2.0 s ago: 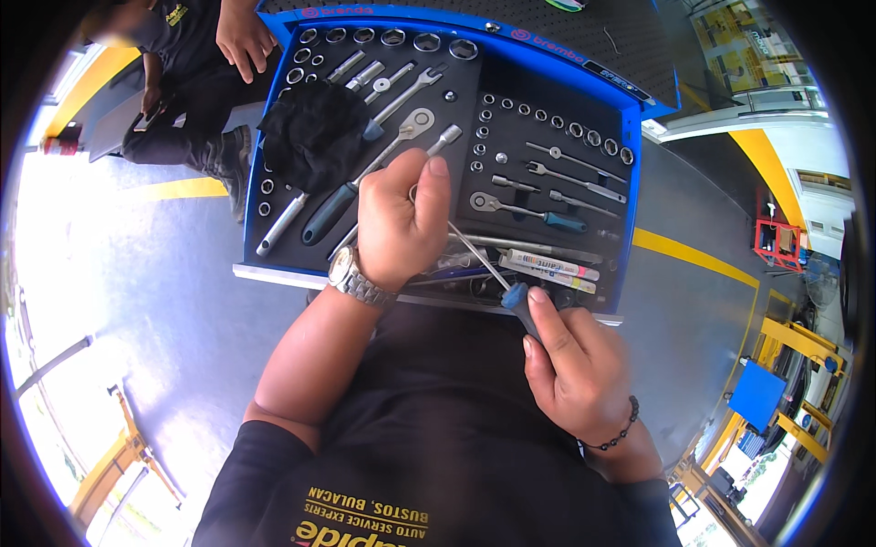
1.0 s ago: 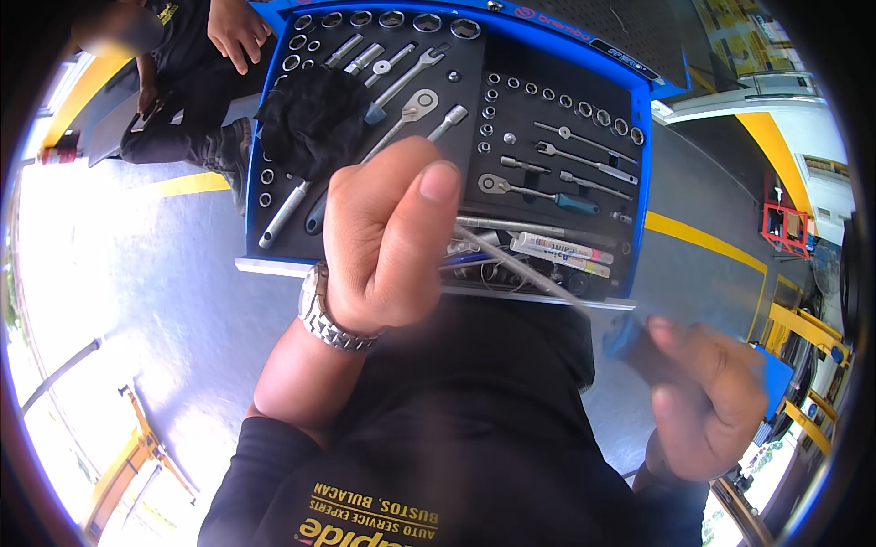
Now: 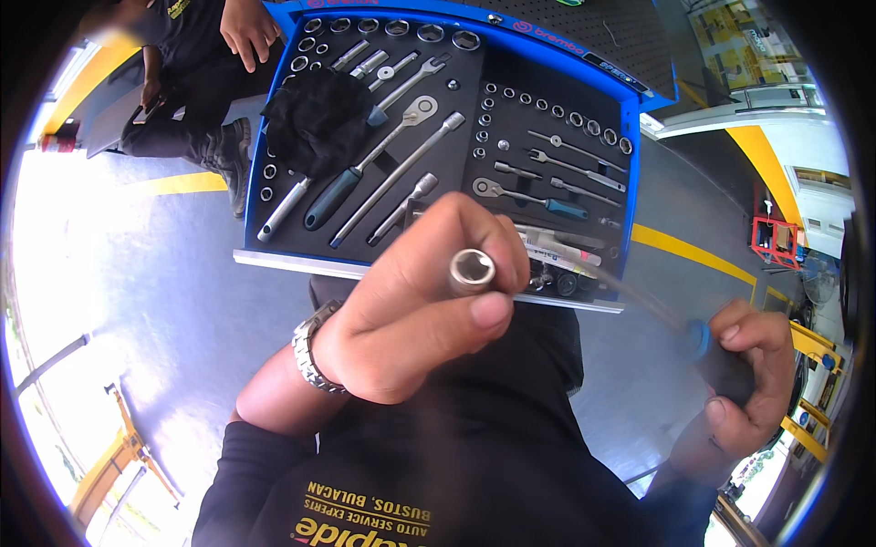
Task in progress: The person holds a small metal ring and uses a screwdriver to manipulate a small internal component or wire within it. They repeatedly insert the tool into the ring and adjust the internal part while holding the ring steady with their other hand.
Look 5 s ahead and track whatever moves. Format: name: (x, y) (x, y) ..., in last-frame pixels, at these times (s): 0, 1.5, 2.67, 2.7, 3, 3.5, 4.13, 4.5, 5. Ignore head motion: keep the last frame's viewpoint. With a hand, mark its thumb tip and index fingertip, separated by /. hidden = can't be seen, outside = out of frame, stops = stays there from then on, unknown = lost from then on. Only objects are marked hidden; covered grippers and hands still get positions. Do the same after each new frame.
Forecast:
chrome socket tool: (472, 271) (523, 373) (531, 402) (532, 401) (531, 399) (501, 331) (478, 382) (403, 248) (356, 221)
blue and black handled screwdriver: (687, 332) (675, 382) (693, 401) (693, 400) (685, 407) (622, 452) (701, 473) (657, 269) (530, 189)
left hand: (501, 297)/(500, 275) (521, 346)/(508, 384) (497, 376)/(513, 414) (498, 375)/(514, 413) (514, 375)/(513, 400) (484, 285)/(497, 350) (458, 306)/(545, 399) (354, 203)/(431, 253) (308, 183)/(373, 209)
right hand: (713, 407)/(734, 334) (775, 397)/(768, 324) (786, 412)/(775, 339) (785, 407)/(772, 336) (765, 420)/(769, 355) (656, 533)/(719, 458) (738, 519)/(767, 470) (716, 327)/(707, 283) (573, 215)/(572, 194)

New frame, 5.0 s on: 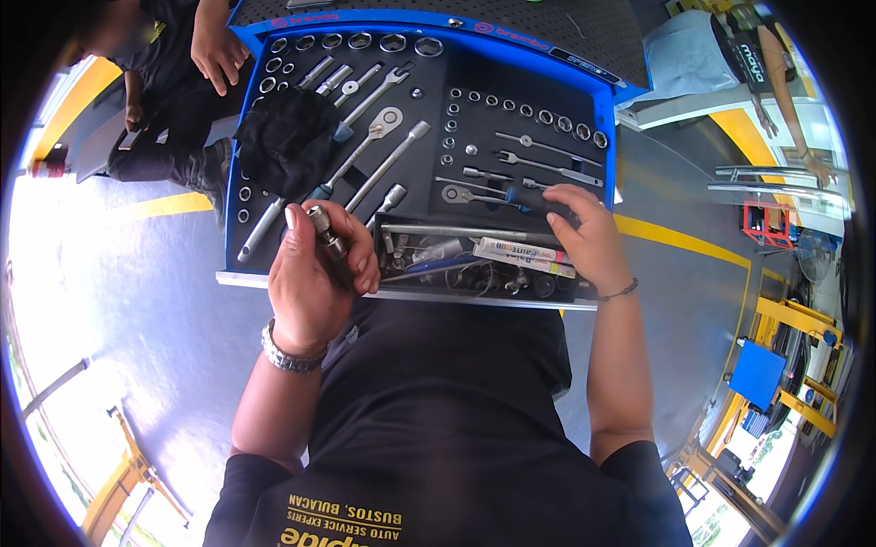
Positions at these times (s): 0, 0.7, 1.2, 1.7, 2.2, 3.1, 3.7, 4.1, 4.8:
chrome socket tool: (328, 239) (321, 250) (358, 246) (386, 259) (465, 341) (443, 430) (458, 474) (474, 480) (494, 430)
thin bent metal wire: hidden hidden (581, 25) (575, 23) (578, 58) (485, 504) (494, 513) (494, 507) (509, 481)
left hand: (281, 205)/(344, 227) (272, 215)/(335, 237) (326, 216)/(370, 236) (342, 225)/(409, 253) (411, 358)/(507, 364) (352, 471)/(505, 411) (331, 518)/(492, 436) (377, 504)/(499, 425) (397, 471)/(544, 405)
right hand: (554, 218)/(552, 196) (549, 230)/(549, 212) (580, 93)/(586, 86) (582, 32)/(584, 33) (604, 336)/(616, 325) (523, 450)/(514, 452) (524, 460)/(519, 462) (519, 453)/(526, 460) (531, 429)/(539, 437)

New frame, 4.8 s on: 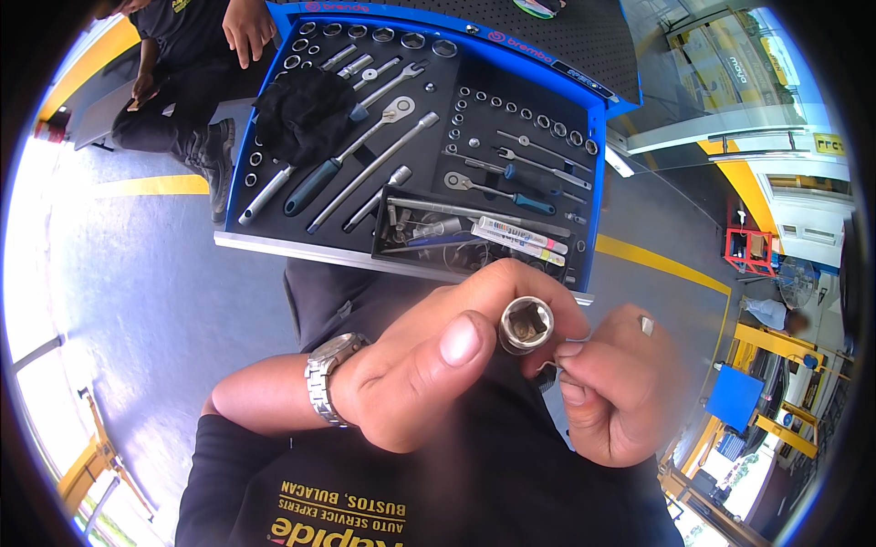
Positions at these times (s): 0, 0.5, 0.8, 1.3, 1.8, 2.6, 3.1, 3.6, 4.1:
chrome socket tool: (526, 325) (499, 297) (517, 304) (516, 319) (527, 320) (479, 234) (457, 198) (477, 246) (480, 283)
thin bent metal wire: (552, 365) (539, 370) (540, 346) (551, 328) hidden hidden hidden (517, 269) (518, 285)
left hand: (451, 318)/(558, 333) (422, 302)/(525, 327) (451, 295)/(543, 321) (417, 338)/(523, 324) (472, 315)/(519, 317) (488, 241)/(491, 248) (415, 159)/(467, 215) (420, 202)/(494, 274) (455, 248)/(480, 306)
right hand: (544, 365)/(559, 358) (536, 368)/(552, 365) (533, 349)/(550, 334) (554, 351)/(558, 330) (546, 334)/(556, 316) (522, 296)/(515, 274) (480, 276)/(474, 246) (541, 306)/(533, 288) (530, 323)/(535, 304)

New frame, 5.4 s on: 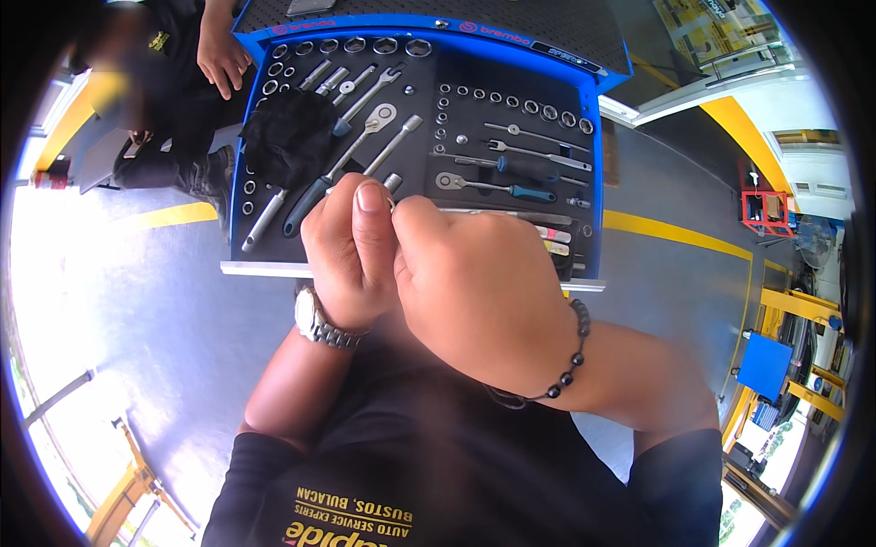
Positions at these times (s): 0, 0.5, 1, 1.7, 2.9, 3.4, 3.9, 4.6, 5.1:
chrome socket tool: (390, 204) (353, 196) (360, 239) (399, 257) (387, 270) (408, 270) (382, 292) (359, 281) (385, 284)
thin bent metal wire: hidden hidden hidden hidden (420, 320) (459, 298) (433, 302) (424, 313) (418, 320)
left hand: (368, 186)/(388, 208) (313, 179)/(366, 194) (301, 211)/(386, 233) (342, 224)/(408, 257) (321, 253)/(413, 264) (352, 243)/(435, 268) (346, 291)/(408, 261) (290, 299)/(376, 256) (351, 341)/(399, 255)
right hand: (409, 251)/(427, 250) (405, 237)/(391, 218) (419, 289)/(411, 253) (429, 305)/(430, 282) (435, 321)/(451, 327) (463, 308)/(482, 292) (458, 310)/(454, 339) (413, 365)/(426, 361) (420, 358)/(438, 353)

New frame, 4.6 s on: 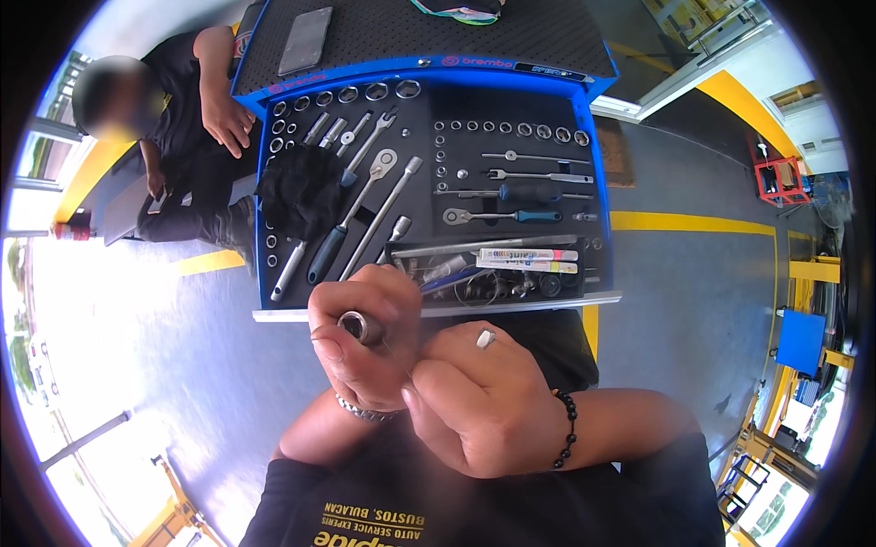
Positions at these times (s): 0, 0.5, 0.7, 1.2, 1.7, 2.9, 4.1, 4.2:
chrome socket tool: (361, 328) (379, 331) (373, 336) (395, 321) (383, 312) (423, 330) (485, 409) (488, 409)
thin bent metal wire: (422, 348) (419, 354) (424, 355) (435, 355) hidden (534, 352) hidden hidden
left hand: (304, 349)/(376, 303) (352, 380)/(393, 302) (322, 376)/(386, 306) (345, 352)/(409, 296) (304, 340)/(399, 284) (381, 339)/(450, 313) (495, 448)/(510, 404) (500, 447)/(513, 407)
right hand: (419, 394)/(429, 390) (424, 387)/(439, 382) (421, 386)/(440, 384) (444, 380)/(463, 377) (427, 370)/(452, 372) (543, 361)/(554, 337) (611, 406)/(582, 403) (616, 404)/(587, 401)

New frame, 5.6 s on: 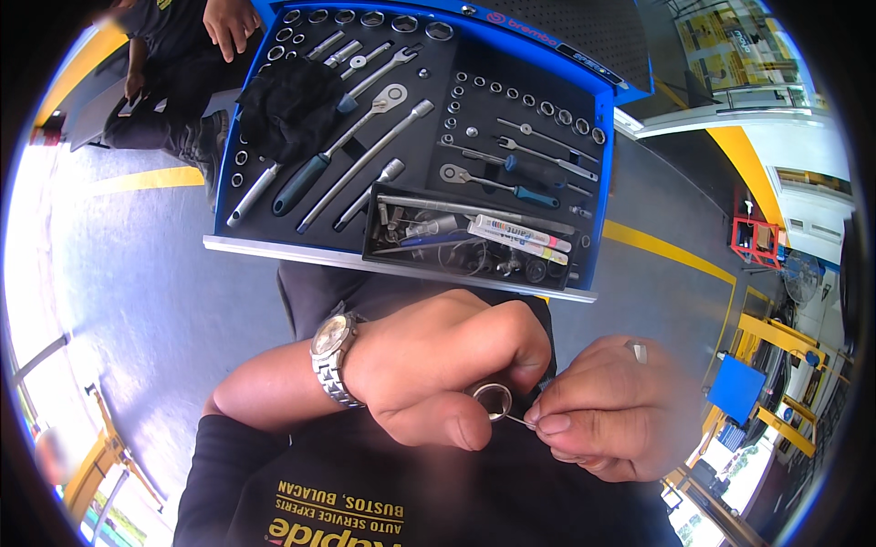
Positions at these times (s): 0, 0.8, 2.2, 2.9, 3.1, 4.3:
chrome socket tool: (491, 401) (506, 416) (478, 380) (375, 195) (388, 198) (396, 204)
thin bent metal wire: (520, 421) (533, 412) (507, 407) hidden hidden hidden
left hand: (449, 474)/(515, 377) (483, 475)/(504, 402) (450, 397)/(474, 378) (361, 150)/(386, 184) (375, 160)/(396, 194) (384, 167)/(406, 194)
right hand: (543, 442)/(547, 423) (540, 431)/(546, 399) (550, 409)/(561, 413) (457, 321)/(459, 310) (460, 333)/(444, 316) (543, 331)/(489, 345)

